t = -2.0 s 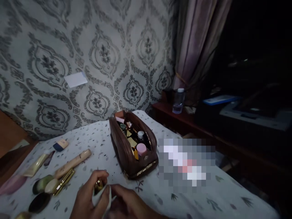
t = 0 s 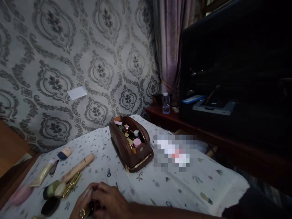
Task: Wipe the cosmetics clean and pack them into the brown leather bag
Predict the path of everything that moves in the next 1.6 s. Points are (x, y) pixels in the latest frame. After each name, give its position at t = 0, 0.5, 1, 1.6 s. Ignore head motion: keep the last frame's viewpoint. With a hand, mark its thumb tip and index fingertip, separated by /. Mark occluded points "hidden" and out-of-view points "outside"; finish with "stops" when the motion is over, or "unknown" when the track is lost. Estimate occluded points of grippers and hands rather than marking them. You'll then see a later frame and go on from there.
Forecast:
small gold and dark cosmetic tube: (86, 211) (93, 208) (90, 199) (98, 187)
white wipe: hidden hidden (81, 211) (93, 198)
right hand: (90, 218)/(86, 204) outside/(84, 203) (90, 196)/(95, 195) (93, 193)/(93, 189)

